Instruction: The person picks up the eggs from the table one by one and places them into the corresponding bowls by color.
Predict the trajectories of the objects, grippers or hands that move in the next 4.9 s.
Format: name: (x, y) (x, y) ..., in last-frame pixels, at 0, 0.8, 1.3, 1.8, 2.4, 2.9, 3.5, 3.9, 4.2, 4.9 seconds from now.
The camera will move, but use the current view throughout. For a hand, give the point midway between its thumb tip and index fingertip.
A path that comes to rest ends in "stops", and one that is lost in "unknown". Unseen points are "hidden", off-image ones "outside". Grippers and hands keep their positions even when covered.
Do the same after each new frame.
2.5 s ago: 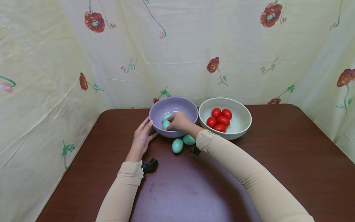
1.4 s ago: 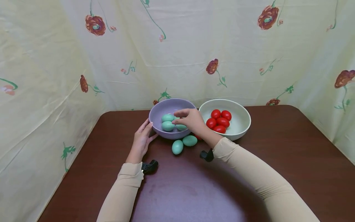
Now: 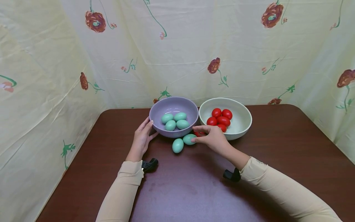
mint green egg: (190, 139) (190, 139) (189, 139) (187, 143) (187, 141) (186, 135) (182, 125) (175, 118) (171, 117) (165, 116)
right hand: (191, 134) (189, 137) (188, 138) (185, 142) (185, 141) (184, 135) (181, 123) (173, 116) (169, 115) (163, 114)

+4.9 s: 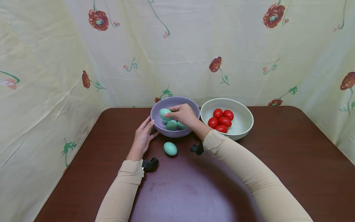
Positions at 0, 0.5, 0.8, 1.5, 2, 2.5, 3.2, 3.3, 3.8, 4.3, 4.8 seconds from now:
mint green egg: (166, 115) (162, 117) (162, 120) (164, 123) stops
right hand: (164, 113) (159, 116) (159, 119) (160, 122) (161, 117) (167, 138) (169, 144) (170, 143) (170, 144) (169, 148) (168, 149)

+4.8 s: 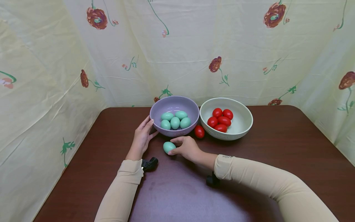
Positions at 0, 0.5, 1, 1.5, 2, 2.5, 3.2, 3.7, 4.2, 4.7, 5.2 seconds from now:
mint green egg: (170, 148) (170, 148) (170, 145) (168, 141) (167, 130) (165, 116) (163, 109) (161, 110) (159, 112) stops
right hand: (167, 149) (167, 149) (168, 145) (166, 140) (165, 129) (162, 115) (161, 108) (159, 109) (156, 111) stops

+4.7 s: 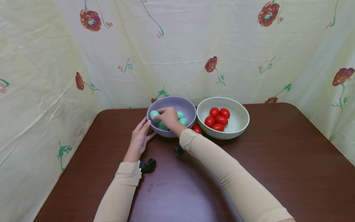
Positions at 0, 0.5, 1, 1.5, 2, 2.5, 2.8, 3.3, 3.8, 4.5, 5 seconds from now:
mint green egg: (155, 115) (156, 116) (163, 120) stops
right hand: (153, 114) (153, 115) (159, 108) (184, 120) (197, 135) (198, 138) (199, 136) (197, 135) stops

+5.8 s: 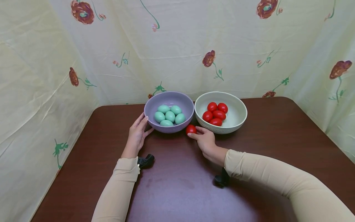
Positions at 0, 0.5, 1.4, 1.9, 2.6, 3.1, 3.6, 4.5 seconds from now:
red egg: (191, 130) (194, 124) (211, 104) (208, 105) (206, 107) (205, 107) (209, 112) (209, 112)
right hand: (191, 130) (197, 123) (212, 102) (209, 103) (206, 105) (205, 106) (210, 101) (251, 101)

